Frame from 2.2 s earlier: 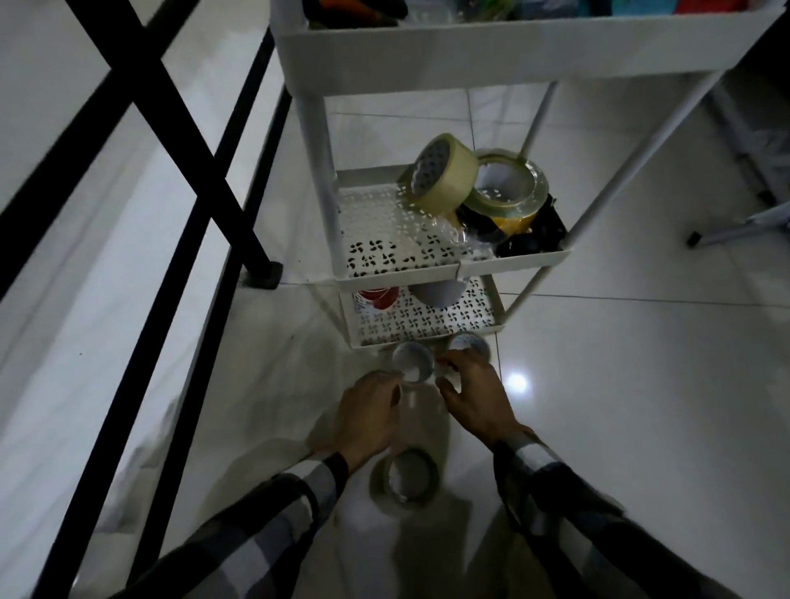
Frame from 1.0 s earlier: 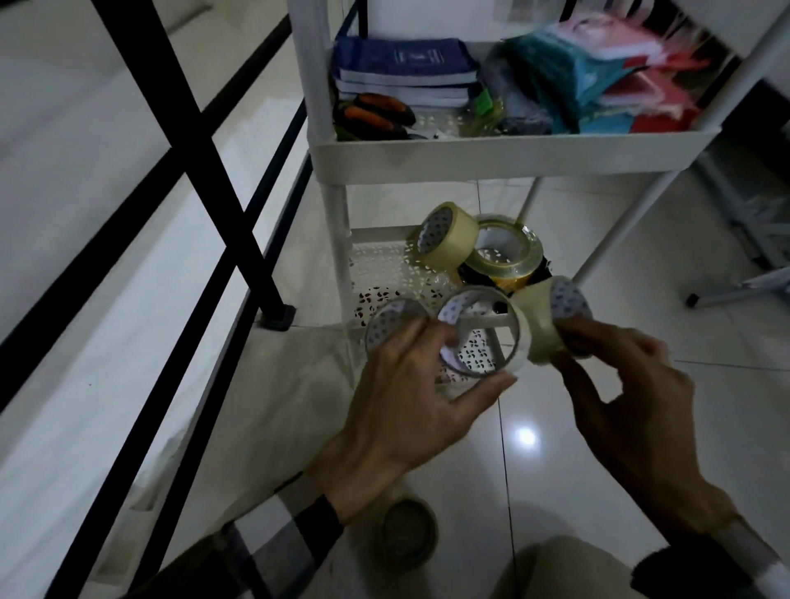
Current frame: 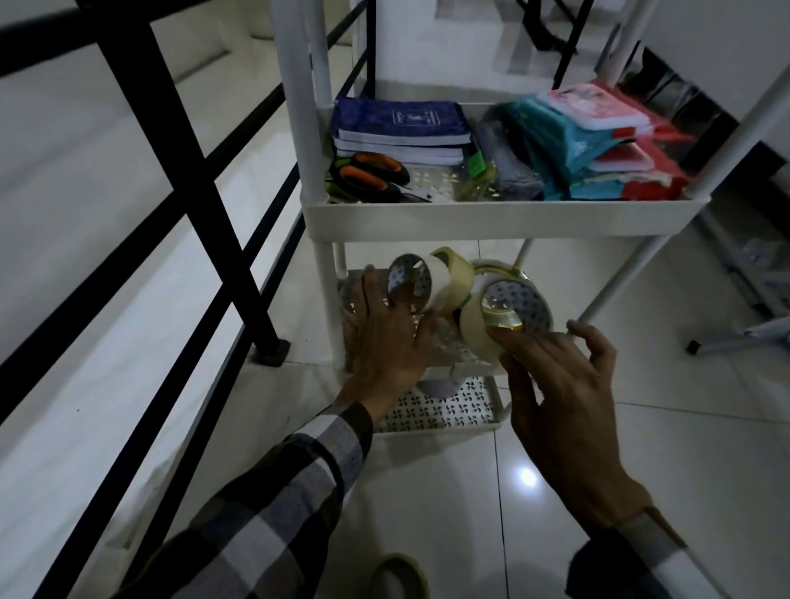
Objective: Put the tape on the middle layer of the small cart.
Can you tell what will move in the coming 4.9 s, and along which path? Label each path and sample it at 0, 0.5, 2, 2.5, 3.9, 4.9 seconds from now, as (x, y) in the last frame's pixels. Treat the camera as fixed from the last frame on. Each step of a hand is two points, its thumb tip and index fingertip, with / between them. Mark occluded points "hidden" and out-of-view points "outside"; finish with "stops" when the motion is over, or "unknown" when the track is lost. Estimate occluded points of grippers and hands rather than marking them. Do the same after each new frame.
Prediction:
cream tape roll: (363, 293) (367, 293) (357, 276) hidden (354, 277) (352, 294)
white tape roll: (418, 283) (416, 282) hidden hidden (379, 278) (382, 289)
pale clear tape roll: (504, 319) (493, 297) (427, 272) (430, 279) hidden (415, 288)
yellowish tape roll: (454, 278) (454, 278) (415, 258) (431, 257) hidden (446, 282)
left hand: (430, 306)/(405, 281) (395, 339)/(350, 280) (381, 277)/(387, 288) unknown
right hand: (510, 369)/(506, 327) (502, 347)/(489, 312) (434, 288)/(417, 281) (442, 295)/(423, 282) (377, 306)/(386, 256) (424, 386)/(422, 342)

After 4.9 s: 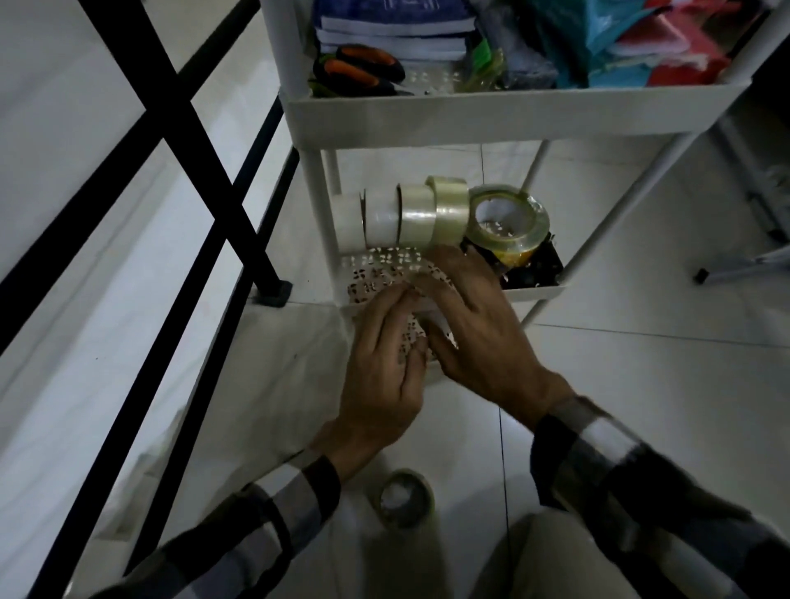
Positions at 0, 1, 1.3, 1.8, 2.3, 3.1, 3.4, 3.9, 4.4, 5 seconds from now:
white tape roll: (381, 217) (381, 217) (381, 217) (381, 217) (381, 217) hidden hidden (349, 214) (368, 193) (428, 261)
wide yellowish clear tape roll: (404, 499) (413, 433) (431, 349) (402, 267) (377, 271) (375, 279) (380, 279) (380, 274) (379, 269) (374, 267)
left hand: (413, 337)/(411, 292) (392, 431)/(390, 398) (407, 361)/(392, 316) (417, 305)/(406, 280) (422, 312)/(387, 276) (436, 343)/(400, 278) (436, 355)/(398, 290) unknown
right hand: (426, 313)/(423, 268) (401, 475)/(427, 392) (416, 383)/(466, 315) (389, 281)/(426, 245) (387, 280)/(412, 259) (345, 234)/(338, 192) (343, 244)/(340, 201) (345, 228)/(335, 180) (353, 203)/(387, 152) (426, 287)/(432, 235)

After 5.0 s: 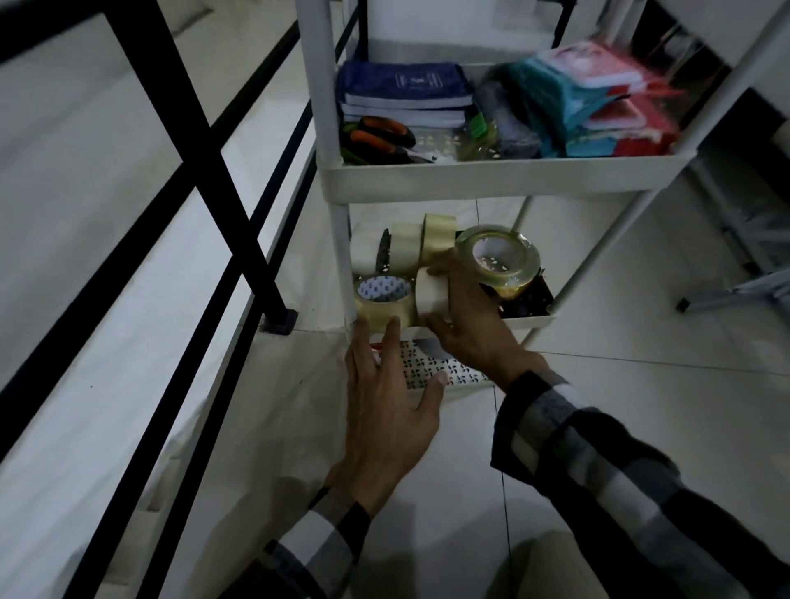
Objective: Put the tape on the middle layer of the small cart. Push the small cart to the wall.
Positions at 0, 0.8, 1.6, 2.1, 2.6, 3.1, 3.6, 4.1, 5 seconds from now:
white tiered cart: (475, 198) (475, 198) (475, 198) (475, 198) (475, 198) (468, 196) (487, 205) (590, 234) outside
left hand: (442, 369)/(393, 316) (506, 423)/(451, 321) unknown
right hand: (429, 318)/(435, 271) (510, 401)/(546, 311) unknown

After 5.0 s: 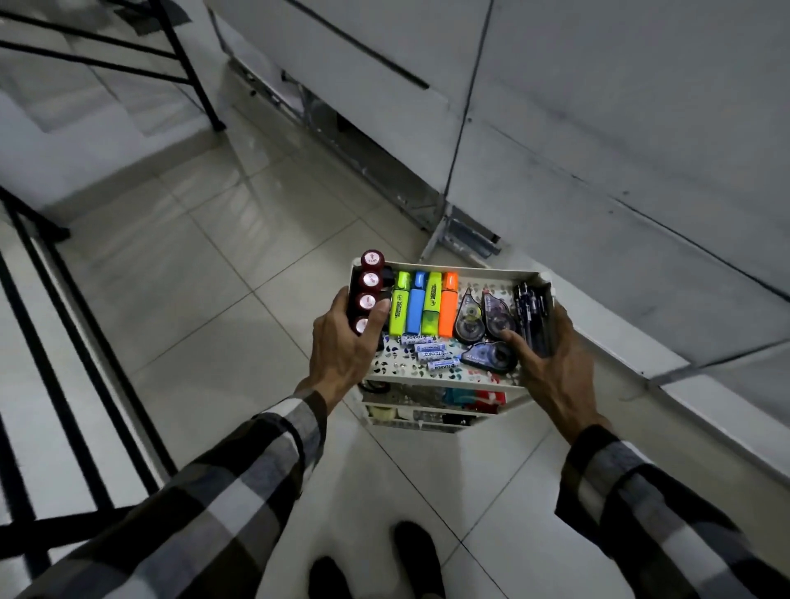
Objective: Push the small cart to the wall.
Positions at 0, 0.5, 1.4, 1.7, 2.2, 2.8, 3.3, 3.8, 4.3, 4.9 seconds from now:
white tiered cart: (442, 352) (482, 339) (502, 309) (512, 298) (517, 269) (538, 240) (540, 240) (543, 235) (547, 233) (554, 230)
left hand: (385, 296)/(368, 293) (456, 252)/(436, 252) (497, 226)/(471, 219) (511, 204)/(479, 199) (521, 162)/(492, 160) (549, 115)/(526, 119) (556, 107)/(529, 119) (559, 106)/(542, 108) (560, 100)/(540, 107) (572, 105)/(540, 123)
right hand: (507, 330)/(545, 298) (562, 315)/(609, 292) (596, 270)/(633, 253) (603, 247)/(640, 234) (603, 209)/(647, 198) (623, 169)/(669, 166) (622, 163)/(671, 158) (615, 175)/(675, 189) (622, 158)/(674, 159) (640, 157)/(686, 157)

